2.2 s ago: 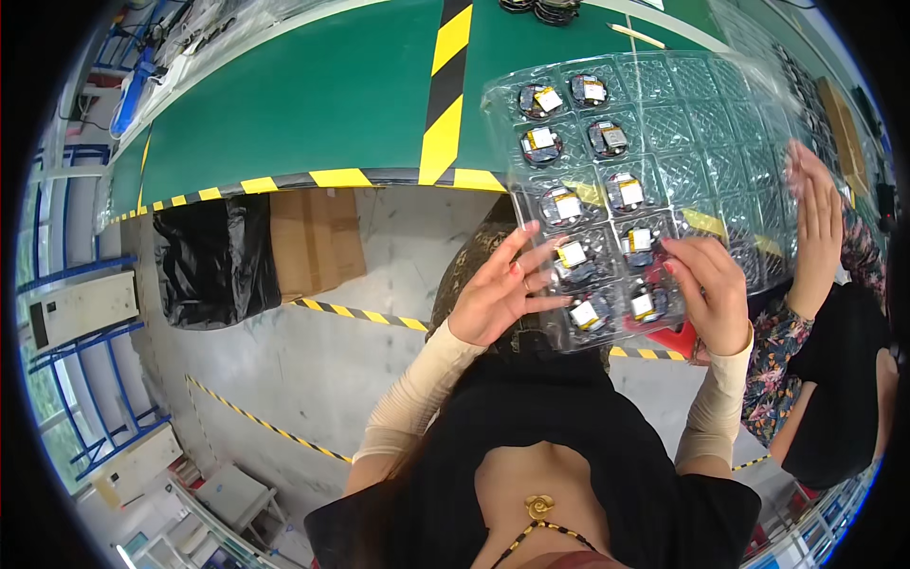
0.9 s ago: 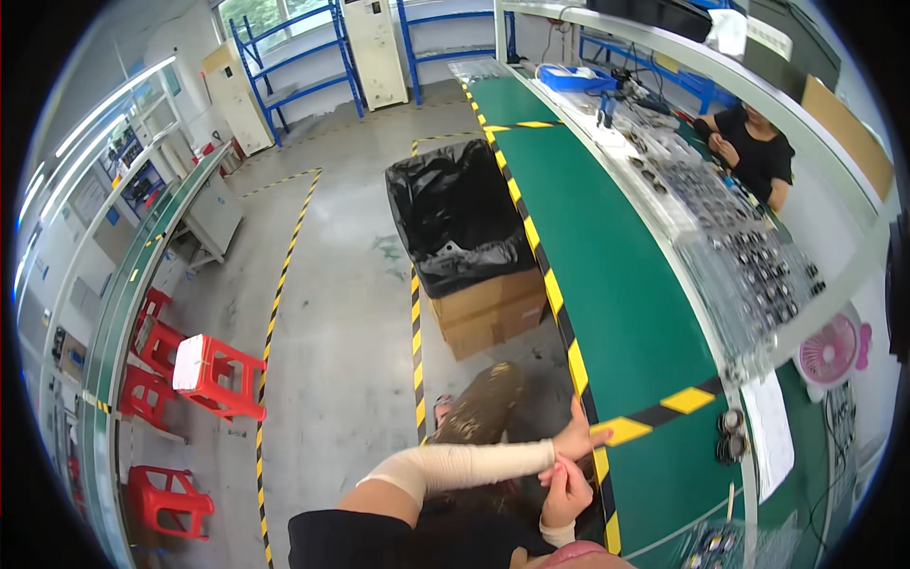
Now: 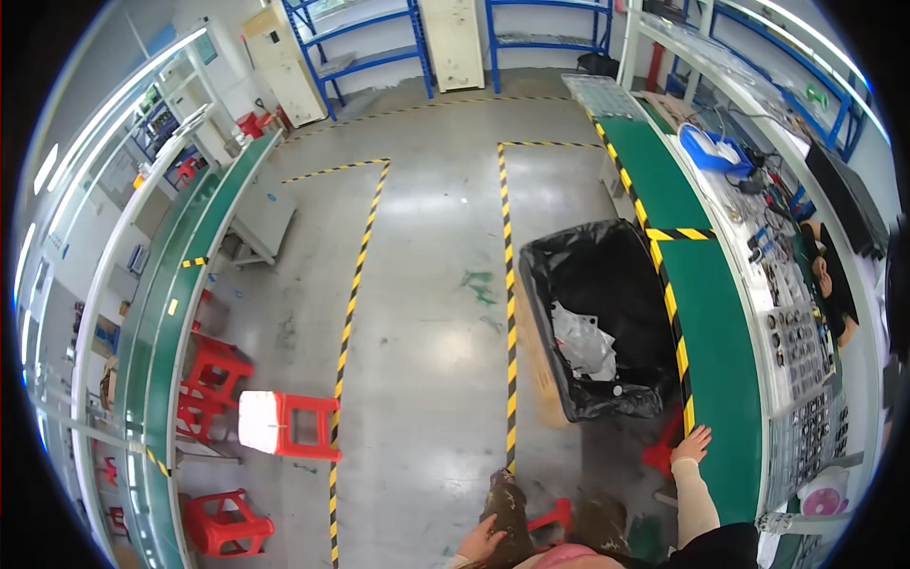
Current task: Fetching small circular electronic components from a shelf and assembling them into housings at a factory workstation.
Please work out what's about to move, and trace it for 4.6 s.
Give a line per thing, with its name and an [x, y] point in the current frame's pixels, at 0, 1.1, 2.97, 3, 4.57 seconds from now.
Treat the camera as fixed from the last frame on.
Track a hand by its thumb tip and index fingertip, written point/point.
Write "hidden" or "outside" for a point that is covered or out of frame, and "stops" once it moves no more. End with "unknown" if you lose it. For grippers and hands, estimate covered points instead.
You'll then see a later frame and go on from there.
clear plastic compartment tray: [537, 38] [537, 38] [537, 38] [537, 38] [512, 41]
left hand: [505, 532]/[498, 514] [333, 336]/[338, 342] [478, 73]/[477, 78] [481, 73]/[480, 77] [503, 66]/[503, 71]
right hand: [684, 446]/[704, 424] [478, 229]/[481, 231] [552, 88]/[553, 90] [554, 83]/[556, 86] [519, 45]/[519, 47]

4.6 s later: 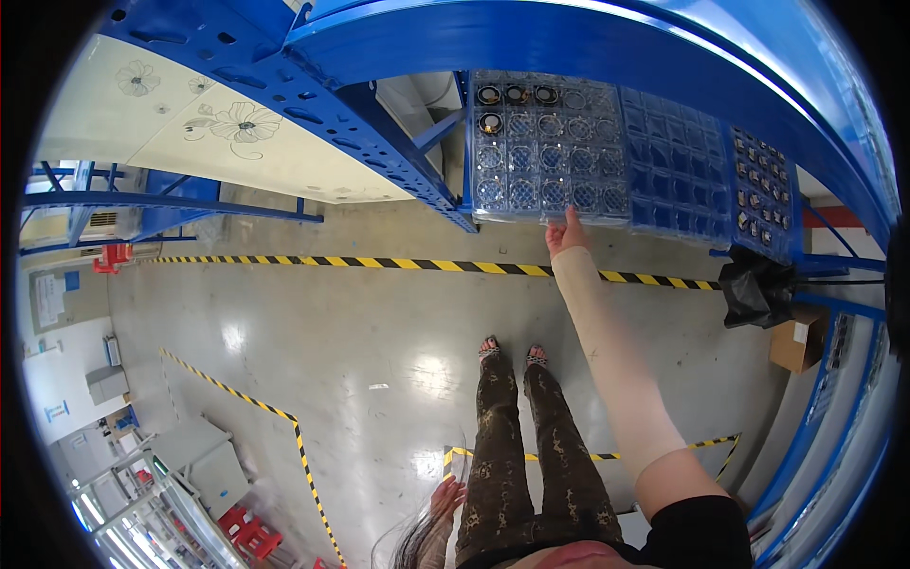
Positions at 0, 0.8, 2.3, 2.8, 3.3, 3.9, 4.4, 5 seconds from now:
stack of round black watch housings: [503, 102] [503, 102] [493, 128] [489, 103] [489, 101] [551, 79] [521, 100] [542, 91]
left hand: [452, 484]/[453, 477] [450, 482]/[451, 474] [466, 488]/[466, 483] stops
right hand: [571, 204]/[564, 219] [574, 204]/[572, 205] [494, 139]/[502, 131] [485, 104]/[493, 93] [483, 104]/[495, 89] [541, 69]/[550, 75] [519, 97]/[533, 91] [527, 93]/[539, 85]

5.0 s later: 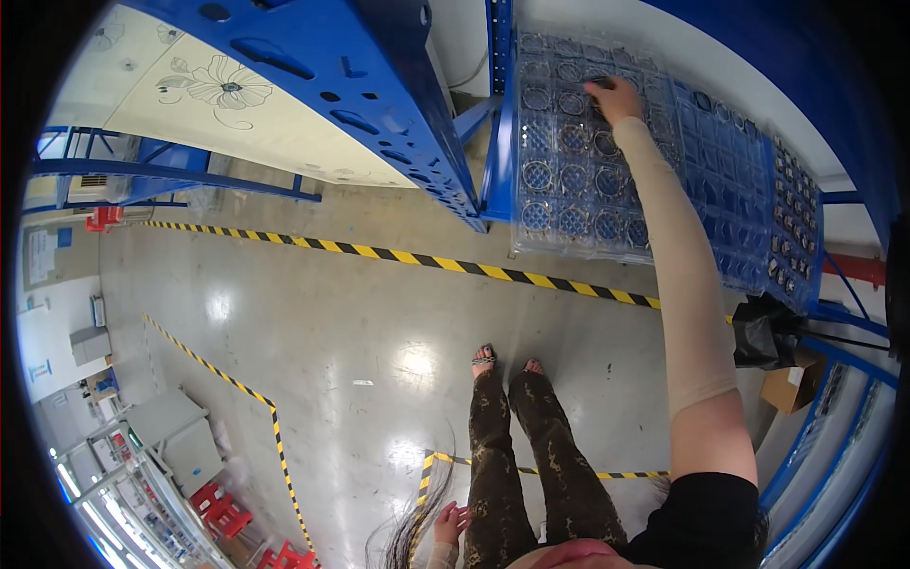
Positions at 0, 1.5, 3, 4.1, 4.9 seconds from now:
clear plastic compartment tray: [591, 145] [591, 145] [614, 154] [647, 115] [646, 100]
stack of round black watch housings: [600, 91] [646, 218] [603, 458] stops
left hand: [455, 509]/[455, 502] [484, 398]/[484, 376] [553, 231]/[571, 215] [575, 160]/[588, 134] [588, 127]/[604, 101]
right hand: [580, 90]/[593, 84] [652, 204]/[646, 198] [608, 448]/[604, 444] stops

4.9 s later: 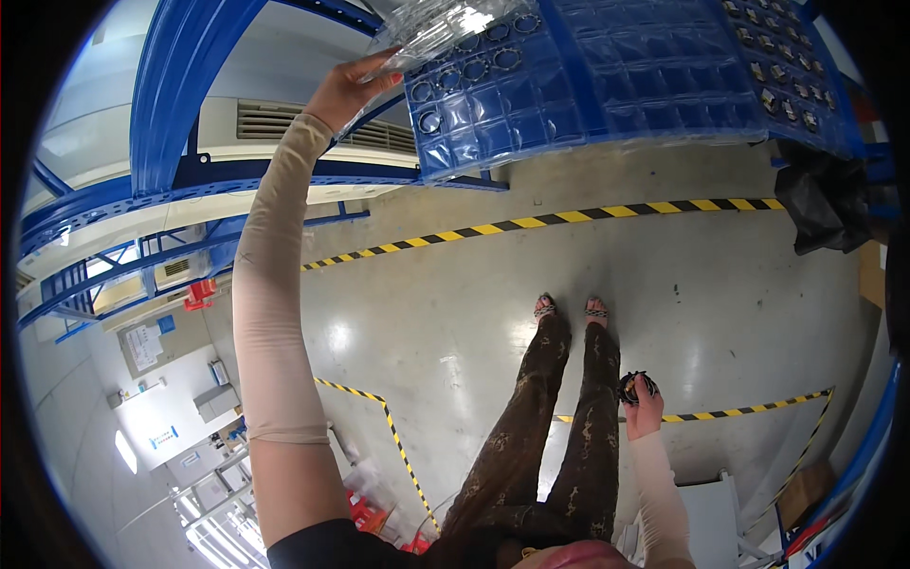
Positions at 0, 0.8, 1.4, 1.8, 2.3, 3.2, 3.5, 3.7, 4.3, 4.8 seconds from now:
clear plastic compartment tray: [448, 21] [479, 89] [479, 89] [479, 89] [479, 89] [479, 89] [479, 89] [479, 89] hidden hidden
stack of round black watch housings: [636, 387] [642, 390] [578, 402] [531, 410] [535, 421] [482, 415] [471, 392] [409, 380] [313, 393] [300, 440]
left hand: [395, 83]/[403, 54] [510, 197]/[515, 161] [547, 430]/[542, 414] [513, 417]/[511, 401] [483, 381]/[481, 366] [474, 360]/[477, 343] [470, 393]/[472, 379] [453, 411]/[456, 397] [446, 440]/[458, 431] [413, 484]/[424, 482]
right hand: [640, 377]/[641, 375] [645, 380]/[646, 376] [571, 389]/[571, 386] [507, 398]/[515, 392] [521, 406]/[531, 399] [465, 402]/[475, 395] [458, 373]/[461, 367] [394, 366]/[398, 365] [300, 386]/[305, 384] [297, 444]/[300, 441]

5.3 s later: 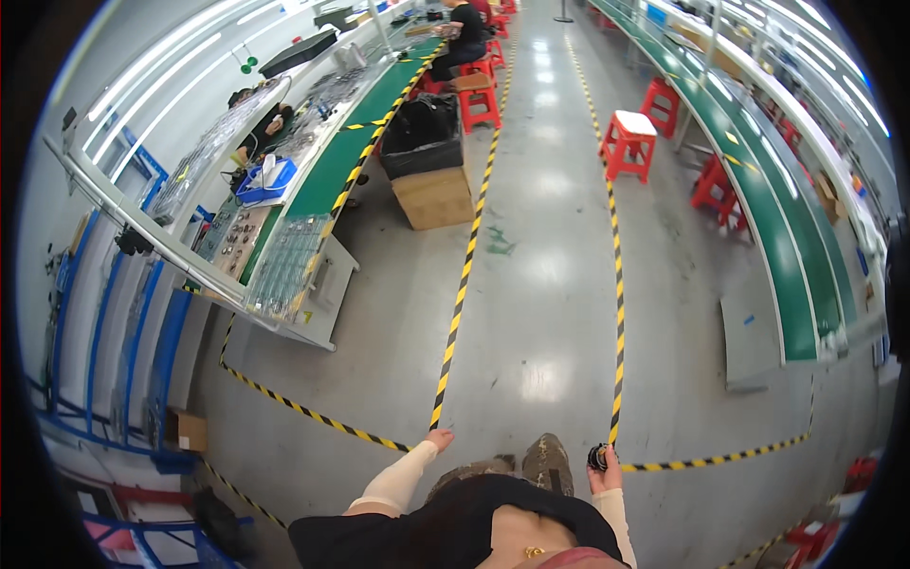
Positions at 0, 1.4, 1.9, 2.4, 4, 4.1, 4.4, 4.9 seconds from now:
stack of round black watch housings: [600, 458] hidden [516, 72] [452, 54] [422, 57] stops
left hand: [455, 434]/[452, 431] outside [454, 4]/outside [442, 71]/[437, 70] [433, 77]/[426, 77] stops
right hand: [612, 449]/[607, 449] [552, 103]/[551, 107] [516, 71]/[515, 74] [450, 52]/[450, 57] [487, 77]/[489, 79] [494, 80]/[496, 82] [499, 94]/[508, 94] [477, 98]/[483, 101]

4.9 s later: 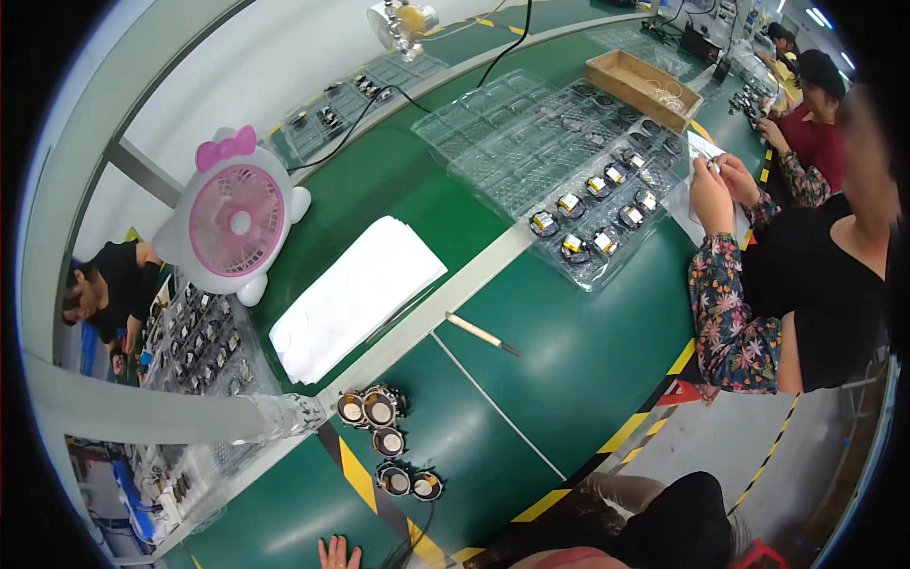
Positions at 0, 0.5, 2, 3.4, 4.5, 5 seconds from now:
round black watch housing: [394, 479] [394, 479] [362, 508] stops
wooden stick tool: [481, 334] [481, 334] [478, 307] [436, 493] hidden hidden
left hand: outside/[358, 548] [366, 567]/[356, 545] [370, 518]/[350, 510] [454, 506]/[410, 453] [458, 498]/[402, 445] [457, 500]/[402, 449]
right hand: [574, 459]/[578, 470] [567, 475]/[567, 477] [496, 297]/[495, 291] [447, 484]/[434, 483] [435, 479]/[425, 479] [441, 484]/[436, 486]

